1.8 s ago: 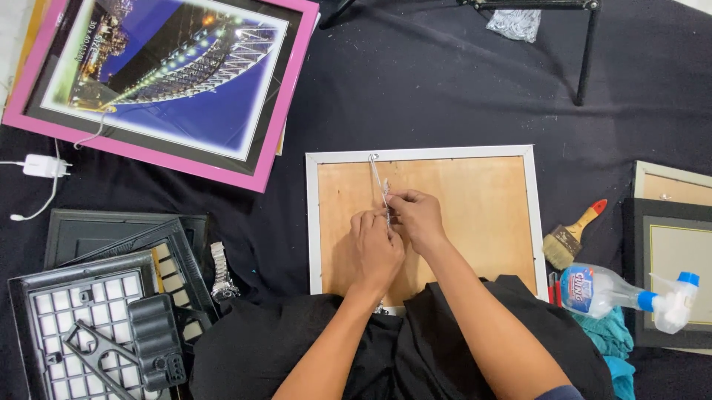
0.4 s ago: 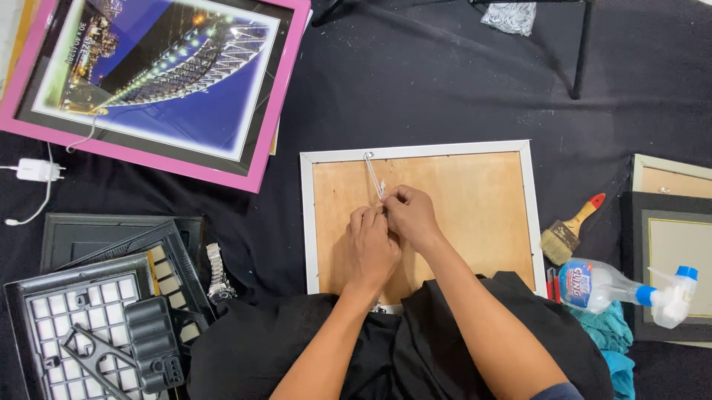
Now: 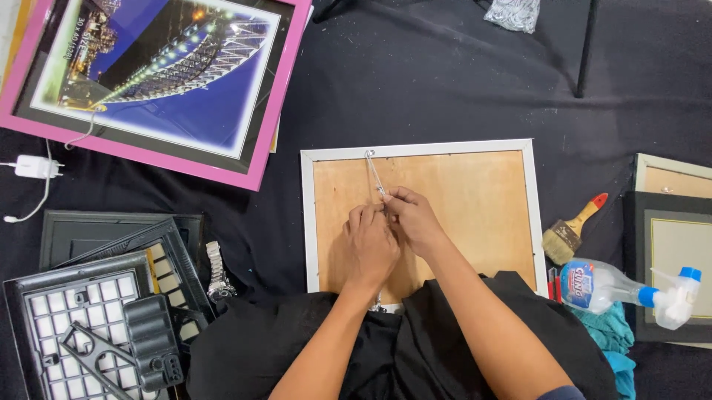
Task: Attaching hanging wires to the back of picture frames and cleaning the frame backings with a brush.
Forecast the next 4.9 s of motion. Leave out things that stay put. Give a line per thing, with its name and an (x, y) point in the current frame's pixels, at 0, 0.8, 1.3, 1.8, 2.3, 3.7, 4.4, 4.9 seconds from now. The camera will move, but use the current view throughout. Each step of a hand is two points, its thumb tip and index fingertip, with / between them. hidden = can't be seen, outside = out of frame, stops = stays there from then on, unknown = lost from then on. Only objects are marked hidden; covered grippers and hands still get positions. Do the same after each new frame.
left hand: (386, 231)/(389, 229) (388, 232)/(383, 234) (391, 232)/(384, 236) (389, 225)/(386, 233) (387, 230)/(385, 235) (381, 261)/(382, 256) (367, 212)/(365, 206) (344, 228)/(332, 219)
right hand: (386, 198)/(381, 199) (392, 198)/(394, 207) (400, 196)/(391, 193) (391, 210)/(394, 217) (390, 216)/(393, 222) (403, 146)/(394, 146) (432, 185)/(436, 187) (507, 251)/(511, 245)

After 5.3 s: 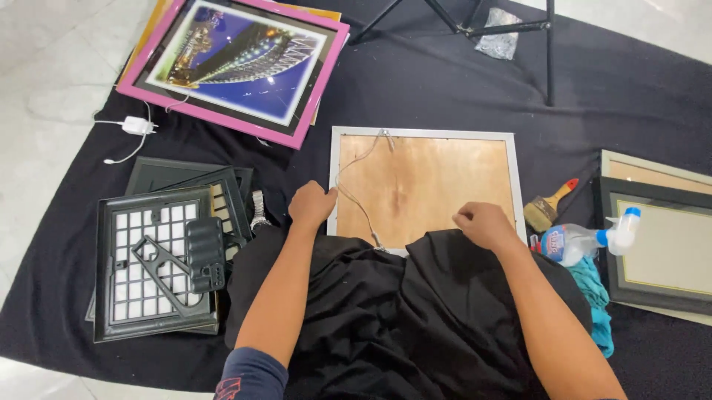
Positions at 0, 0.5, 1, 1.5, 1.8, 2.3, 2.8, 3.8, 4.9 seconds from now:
white picture frame with plywood back and hanging cord: (424, 189) (424, 189) (424, 189) (428, 184) (431, 186) (422, 184) (422, 175) (442, 142) (403, 140)
left hand: (329, 192)/(320, 196) (340, 188)/(327, 188) (326, 183)/(326, 185) (332, 178)/(329, 190) (334, 178)/(332, 192) (335, 172)/(328, 187) (336, 173)/(325, 180) (337, 159)/(329, 140) (244, 149)/(293, 131)
right hand: (458, 216)/(461, 215) (445, 219)/(451, 219) (475, 208)/(486, 204) (506, 201)/(524, 206) (509, 200)/(520, 209) (504, 191)/(517, 207) (512, 176)/(533, 192) (542, 152)/(555, 166) (513, 171)/(511, 170)

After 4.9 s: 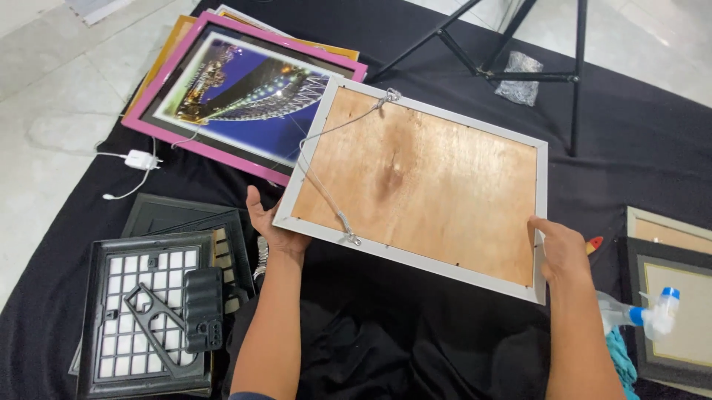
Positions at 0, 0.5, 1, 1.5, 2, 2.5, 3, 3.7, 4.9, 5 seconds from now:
white picture frame with plywood back and hanging cord: (421, 186) (386, 179) (303, 136) (256, 106) (244, 92) (228, 92) (221, 94) (252, 92) (390, 137) (390, 137)
left hand: (251, 193)/(303, 173) (231, 195)/(277, 165) (217, 186)/(244, 157) (236, 178)/(261, 151) (251, 171)/(268, 162) (247, 170)/(253, 159) (249, 172)/(251, 163) (289, 177)/(267, 166) (426, 295)/(428, 276) (415, 288)/(415, 272)
right hand: (537, 222)/(534, 220) (505, 228)/(505, 227) (416, 183)/(431, 187) (367, 133)/(387, 137) (352, 116)/(369, 119) (342, 111)/(360, 116) (332, 124)/(348, 124) (402, 196)/(405, 185) (617, 349)/(607, 359) (620, 349)/(610, 362)

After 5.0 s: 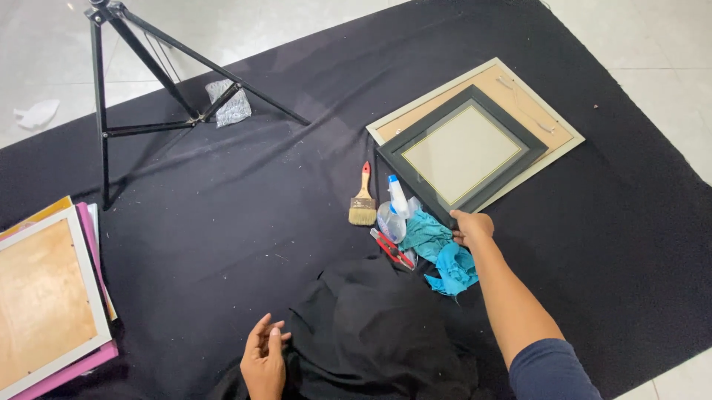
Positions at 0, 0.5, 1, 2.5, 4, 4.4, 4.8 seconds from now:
black certificate frame with grid back: (463, 152) (463, 152) (468, 159) (481, 143) (197, 283) (239, 262) (249, 272)
left hand: (274, 333)/(269, 319) (295, 327)/(287, 312) (450, 242)/(448, 224) (467, 259)/(431, 217) (151, 381)/(147, 373) (167, 319)/(157, 316) (174, 318)/(167, 317)
right hand: (453, 213)/(459, 225) (459, 214)/(468, 227) (459, 214)/(474, 226) (497, 221)/(496, 210) (312, 194)/(333, 168) (284, 208)/(304, 202) (291, 229)/(317, 220)

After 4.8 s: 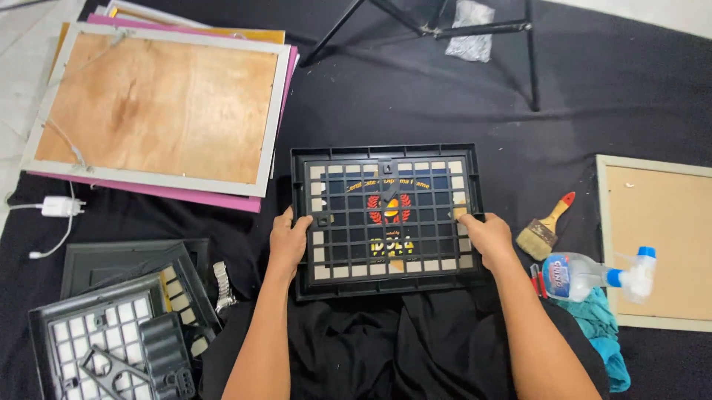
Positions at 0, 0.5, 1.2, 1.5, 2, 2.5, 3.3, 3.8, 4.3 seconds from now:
black certificate frame with grid back: (388, 220) (385, 213) (381, 212) (384, 206) (388, 211) (371, 214) (382, 210) stops
paintbrush with red-tipped wooden handle: (544, 230) (544, 230) (538, 225) (541, 221) (508, 189) (450, 287) (481, 305) (441, 307) (428, 275)
left hand: (309, 215)/(294, 203) (308, 220)/(293, 199) (306, 224)/(287, 208) (304, 219)/(291, 209) (308, 223)/(297, 211) (312, 255)/(292, 231) (392, 351)/(377, 296) (445, 338)/(417, 326) (414, 341)/(378, 341)
right hand: (459, 215)/(478, 218) (461, 215)/(475, 214) (539, 210)/(551, 210) (537, 207)/(555, 217) (511, 181)/(522, 181) (454, 268)/(455, 273) (476, 281)/(479, 276) (441, 279)/(442, 283) (435, 261)/(441, 272)

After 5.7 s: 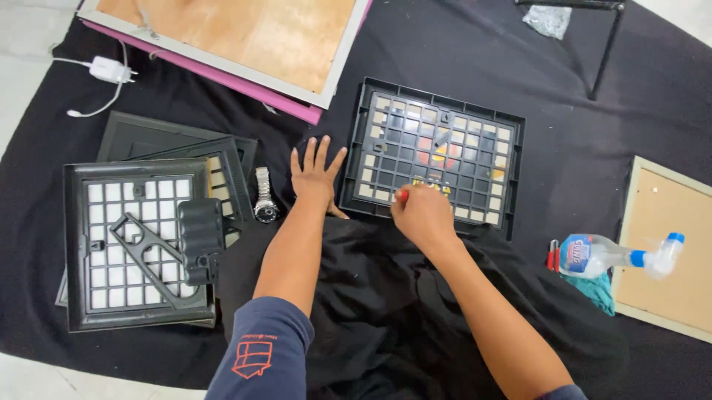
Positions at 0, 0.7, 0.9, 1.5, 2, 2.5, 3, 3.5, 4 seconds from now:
paintbrush with red-tipped wooden handle: (402, 199) (364, 136) (365, 126) (382, 70) (398, 64) (408, 72) (446, 82) (497, 103) (524, 149)
left hand: (338, 217)/(345, 147) (323, 201)/(344, 144) (322, 206)/(342, 147) (320, 199)/(339, 142) (325, 194)/(339, 139) (333, 206)/(339, 144) (345, 222)/(334, 148) stops
right hand: (401, 196)/(404, 204) (365, 121)/(380, 146) (363, 112)/(377, 130) (384, 57)/(390, 71) (405, 50)/(411, 58) (409, 73)/(406, 71) (446, 82)/(444, 82) (493, 101)/(494, 97) (533, 138)/(534, 145)

